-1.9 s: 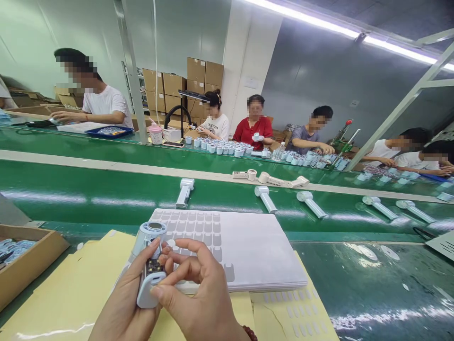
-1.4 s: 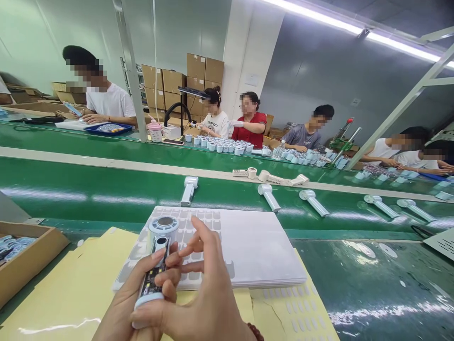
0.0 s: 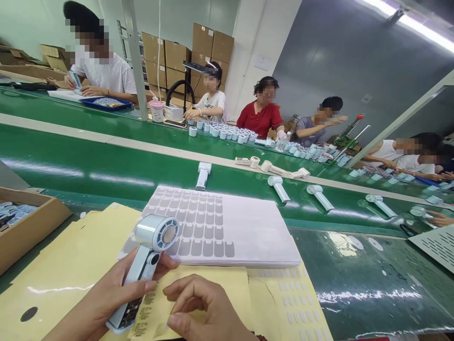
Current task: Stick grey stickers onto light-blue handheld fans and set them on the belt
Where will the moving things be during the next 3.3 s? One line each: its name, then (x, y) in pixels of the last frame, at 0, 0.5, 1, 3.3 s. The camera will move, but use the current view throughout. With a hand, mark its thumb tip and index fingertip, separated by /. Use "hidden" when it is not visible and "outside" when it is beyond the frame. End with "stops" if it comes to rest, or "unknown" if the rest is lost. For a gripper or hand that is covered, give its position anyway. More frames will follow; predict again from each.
light-blue handheld fan: (143, 268) (162, 247) hidden (188, 171)
left hand: (166, 273)/(168, 259) (159, 227)/(169, 226) unknown
right hand: (166, 328)/(173, 322) (159, 287)/(164, 285) (160, 276)/(164, 276) unknown

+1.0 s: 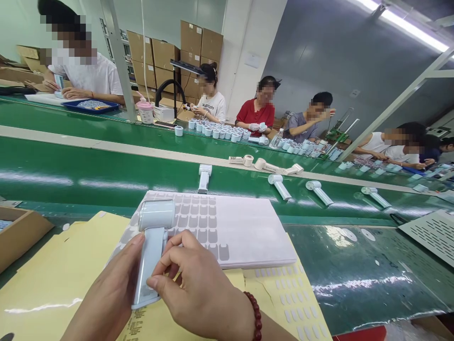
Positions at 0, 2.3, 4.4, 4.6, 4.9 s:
light-blue handheld fan: hidden outside (83, 139) (101, 184) (125, 228)

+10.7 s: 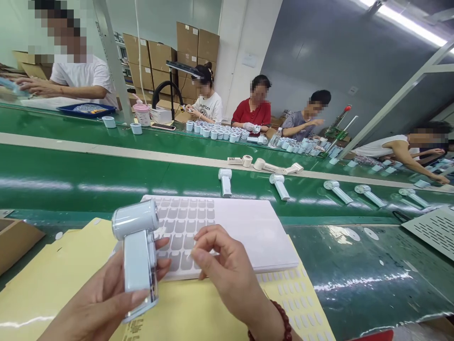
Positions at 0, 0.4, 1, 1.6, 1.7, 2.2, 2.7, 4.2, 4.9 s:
light-blue handheld fan: (138, 258) (144, 161) (158, 152) stops
left hand: (153, 282)/(153, 242) (136, 175)/(141, 169) (151, 160)/(150, 161) (147, 200)/(150, 196) (146, 201)/(149, 197) (146, 199)/(149, 198) (148, 200)/(146, 199) (142, 198)/(147, 203) (142, 200)/(148, 203)
right hand: (189, 254)/(191, 259) (224, 228)/(221, 205) (211, 209)/(207, 196) (214, 206)/(207, 200) (214, 206)/(207, 200) (214, 206)/(209, 191) (213, 198)/(215, 191) (215, 199)/(217, 194) (215, 200)/(216, 195)

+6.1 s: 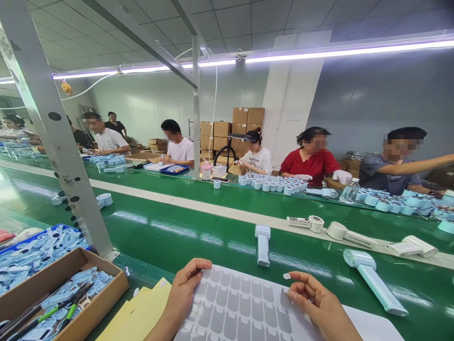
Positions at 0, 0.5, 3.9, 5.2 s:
light-blue handheld fan: (103, 201) (103, 201) (171, 196) outside
grey sticker: (285, 298) (286, 298) (287, 303) outside
left hand: (203, 273)/(211, 270) (203, 273)/(210, 269) (166, 190)/(166, 189) (229, 334)/(233, 329)
right hand: (287, 289)/(286, 278) (288, 288)/(287, 277) (287, 289)/(288, 281) outside

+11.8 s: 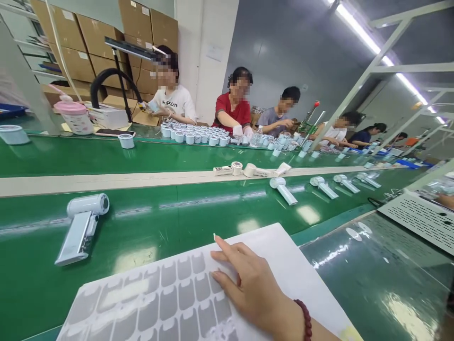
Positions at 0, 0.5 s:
right hand: (220, 274)/(213, 240) (221, 275)/(208, 249)

